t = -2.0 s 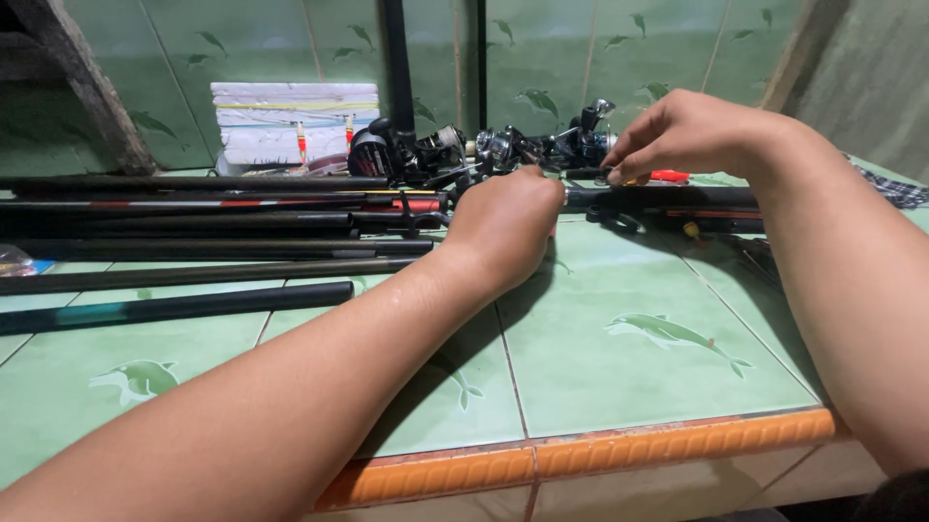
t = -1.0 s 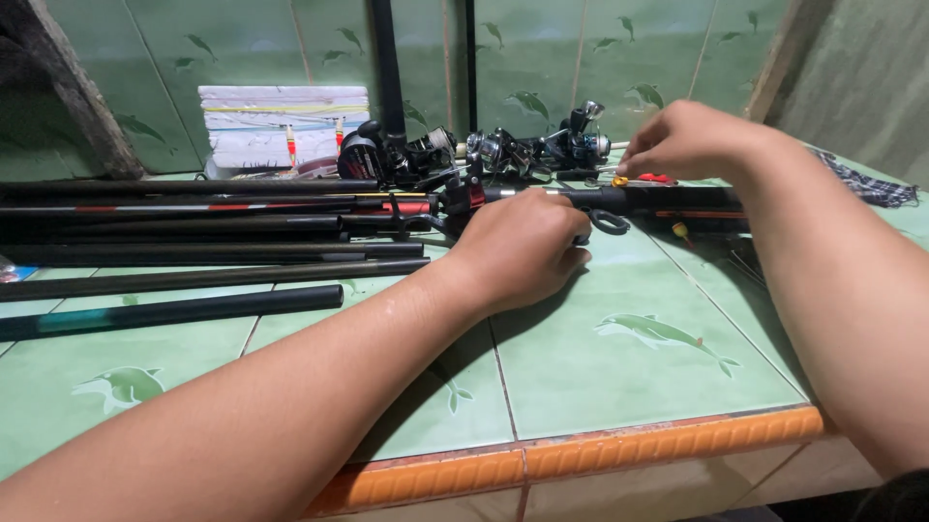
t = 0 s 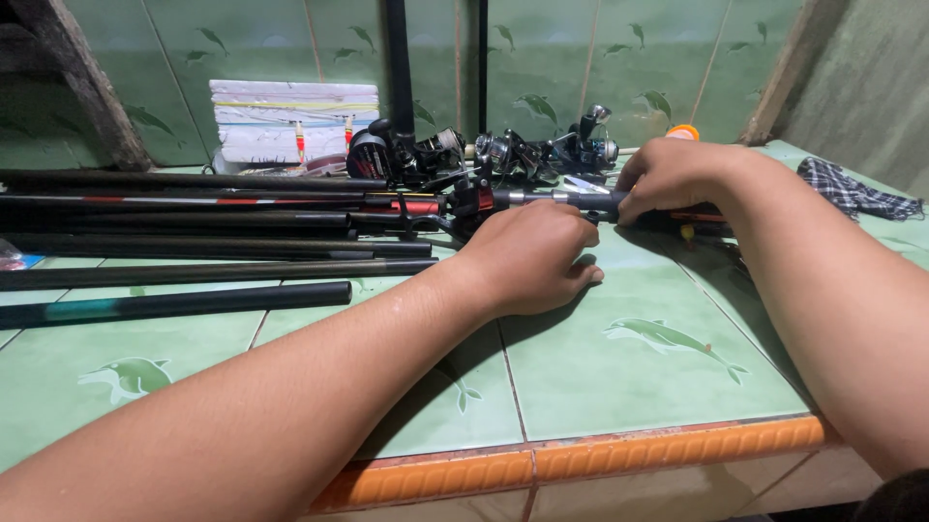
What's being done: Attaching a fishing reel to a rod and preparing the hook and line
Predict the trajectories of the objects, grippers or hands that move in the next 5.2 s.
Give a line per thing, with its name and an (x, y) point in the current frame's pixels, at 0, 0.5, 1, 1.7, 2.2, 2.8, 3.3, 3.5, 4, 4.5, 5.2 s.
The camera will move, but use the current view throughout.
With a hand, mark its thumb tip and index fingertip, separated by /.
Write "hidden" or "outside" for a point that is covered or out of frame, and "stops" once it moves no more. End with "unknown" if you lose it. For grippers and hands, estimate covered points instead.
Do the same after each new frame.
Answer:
orange fishing float with yellow bead: (700, 223) (700, 223) (700, 223) (700, 223) (700, 223) (710, 215) (676, 185) hidden hidden hidden hidden
fishing hooks with line: hidden hidden hidden hidden hidden (692, 242) (692, 242) (692, 242) (670, 233) (666, 234) (661, 223)
left hand: (588, 266)/(583, 253) (589, 268)/(582, 250) (590, 267)/(582, 248) (587, 267)/(582, 248) (586, 269)/(566, 256) (585, 265)/(568, 251) (584, 266)/(567, 251) (584, 266)/(566, 253) (583, 265)/(570, 250) (585, 266)/(572, 249) (597, 275)/(569, 269)
right hand: (622, 223)/(625, 204) (625, 220)/(628, 202) (625, 214)/(622, 201) (621, 215)/(620, 199) (657, 174)/(661, 164) (728, 211)/(710, 211) (716, 186)/(694, 184) (717, 173)/(719, 166) (680, 235)/(679, 237) (675, 239)/(672, 238) (665, 203)/(671, 211)

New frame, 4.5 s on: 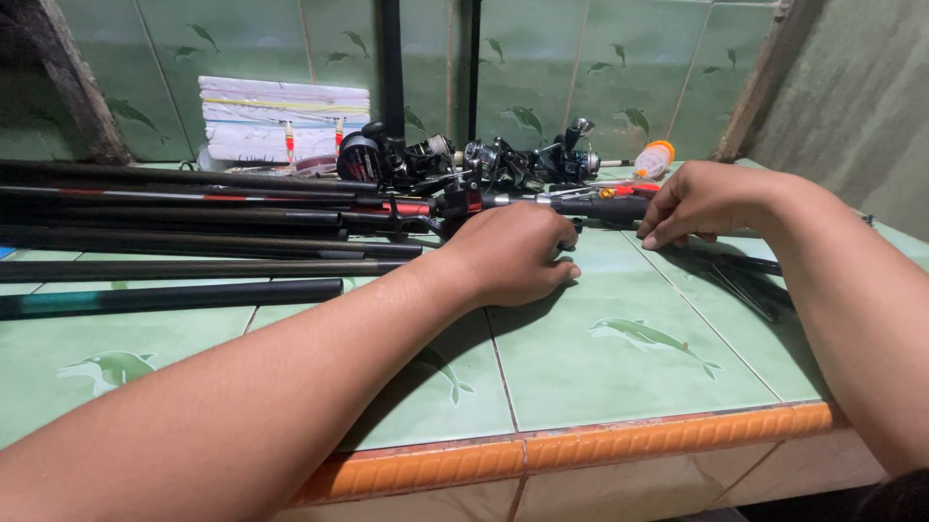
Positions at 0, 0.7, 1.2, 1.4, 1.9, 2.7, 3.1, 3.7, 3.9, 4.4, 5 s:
fishing hooks with line: (646, 242) (640, 232) (608, 211) (598, 192) (577, 190) (553, 211) (548, 207) (556, 240) (560, 249) (562, 258) (560, 259)
left hand: (568, 272)/(556, 255) (579, 281)/(553, 275) (584, 202)/(574, 198) (576, 194)/(582, 188) (560, 182)/(565, 181) (551, 165)/(552, 164) (536, 169)/(542, 169) (537, 188)/(542, 202) (539, 195)/(546, 199) (560, 185)/(565, 175) (552, 165)/(559, 158)
right hand: (654, 248)/(652, 247) (645, 213)/(651, 221) (631, 169)/(622, 168) (601, 174)/(598, 176) (600, 157)/(591, 166) (556, 255)/(552, 248) (594, 214)/(597, 216) (619, 157)/(619, 158) (609, 155)/(606, 149) (585, 160)/(579, 152) (587, 156)/(581, 148)

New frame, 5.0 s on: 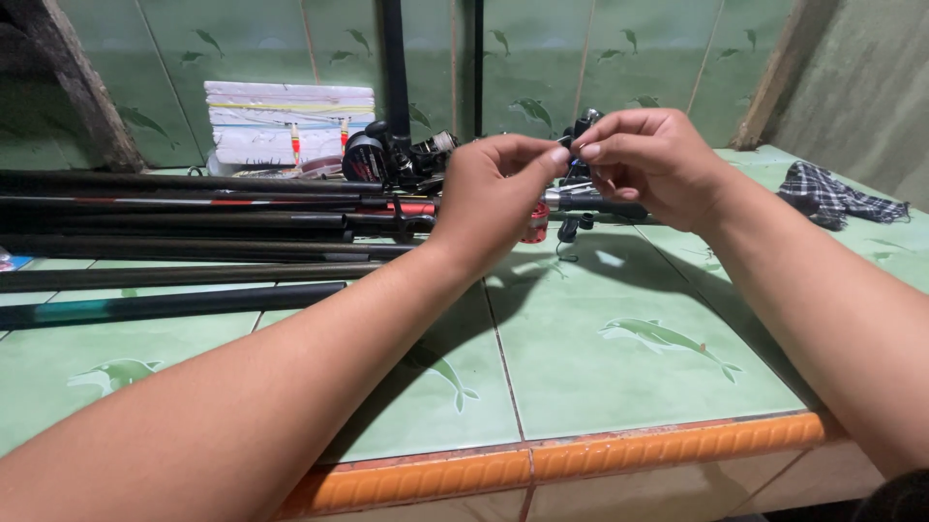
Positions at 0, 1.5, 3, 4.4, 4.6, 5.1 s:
fishing hooks with line: (565, 254) (591, 246) (561, 258) (556, 264) stops
metal nail clipper: (745, 271) (745, 271) (608, 144) (562, 162) (565, 162) (559, 149)
left hand: (555, 157)/(562, 149) (586, 221)/(584, 228) (553, 193)/(561, 200) (560, 186)/(545, 216) (548, 184)/(533, 210) (529, 160)/(522, 190)
right hand: (592, 147)/(585, 139) (725, 225)/(720, 229) (606, 131)/(587, 116) (572, 162)/(560, 146) (585, 157)/(566, 151) (579, 133)/(574, 155)

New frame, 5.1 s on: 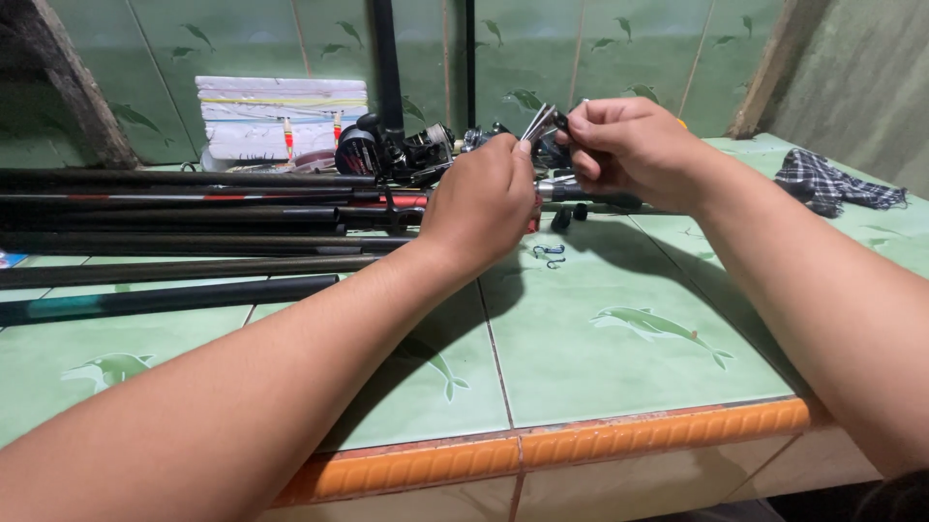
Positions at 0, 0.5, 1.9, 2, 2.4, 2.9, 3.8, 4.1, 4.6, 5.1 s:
fishing hooks with line: (549, 255) (549, 255) (558, 254) (558, 256) (550, 230) (534, 182) (527, 177) (524, 174) (521, 158) (530, 138)
metal nail clipper: (539, 126) (536, 123) (569, 167) (566, 168) (570, 150) (567, 141) (548, 154) (544, 153) (561, 126) (588, 89)
left hand: (522, 147)/(516, 178) (527, 155)/(528, 184) (541, 256)/(553, 257) (544, 255)/(553, 253) (545, 203)/(548, 208) (527, 146)/(531, 157) (513, 120)/(524, 126) (505, 114)/(516, 124) (483, 126)/(494, 131) (486, 143)/(491, 159)
right hand: (573, 119)/(569, 142) (555, 108)/(549, 126) (574, 205)/(599, 208) (572, 205)/(596, 209) (567, 176)/(579, 183) (564, 168)/(570, 173) (531, 196)/(540, 183) (534, 194)/(542, 186) (546, 163)/(552, 147) (571, 121)/(570, 115)

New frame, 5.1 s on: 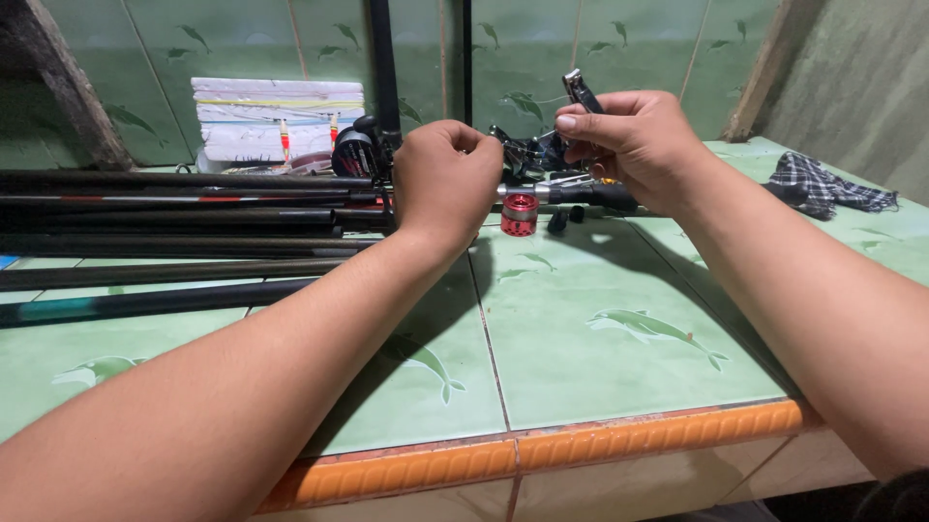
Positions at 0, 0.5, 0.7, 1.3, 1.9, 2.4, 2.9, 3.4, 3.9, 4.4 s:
fishing hooks with line: (525, 142) (528, 140) (531, 141) (538, 151) (544, 152) (540, 152) (528, 197) (525, 228) stops
metal nail clipper: (582, 94) (578, 98) (575, 100) (572, 111) (577, 103) (574, 105) (575, 142) (553, 172) (540, 162) (534, 164)
left hand: (482, 147)/(487, 163) (483, 142)/(499, 141) (491, 147)/(505, 139) (525, 138)/(523, 112) (522, 157)/(525, 122) (530, 140)/(530, 126) (510, 134)/(520, 124) (512, 148)/(525, 139) (505, 148)/(523, 139) (505, 153)/(522, 141)
right hand: (566, 126)/(565, 120) (562, 128)/(557, 122) (562, 130)/(550, 120) (549, 149)/(546, 126) (559, 140)/(549, 123) (544, 145)/(542, 124) (563, 187)/(563, 165) (557, 230)/(543, 203) (535, 233)/(529, 200) (537, 233)/(526, 197)

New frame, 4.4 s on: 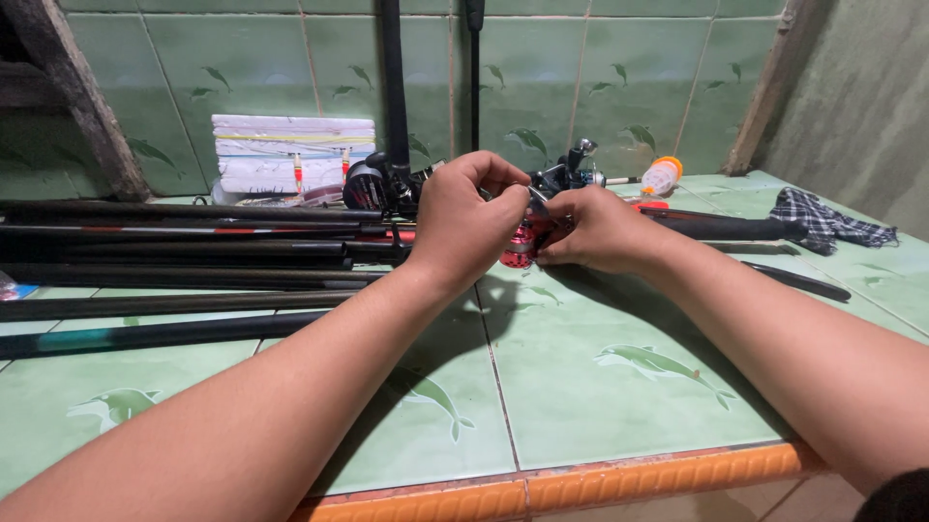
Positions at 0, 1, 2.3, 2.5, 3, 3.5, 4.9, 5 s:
fishing hooks with line: (530, 267) (543, 217) (537, 203) (535, 202) (534, 194) stops
metal nail clipper: (540, 200) (564, 156) (574, 139) stops
left hand: (513, 194)/(529, 182) (526, 195)/(540, 184) (525, 211)/(533, 205) (516, 211)/(521, 221) (507, 194)/(513, 186) (525, 203)/(528, 216) (527, 196)/(527, 211) (527, 196)/(525, 208)
right hand: (543, 266)/(532, 232) (546, 215)/(535, 167) (549, 185)/(545, 147) (555, 181)/(547, 150) (553, 182)/(547, 154) (551, 183)/(545, 155) (545, 179)/(542, 153) (543, 176)/(540, 152)

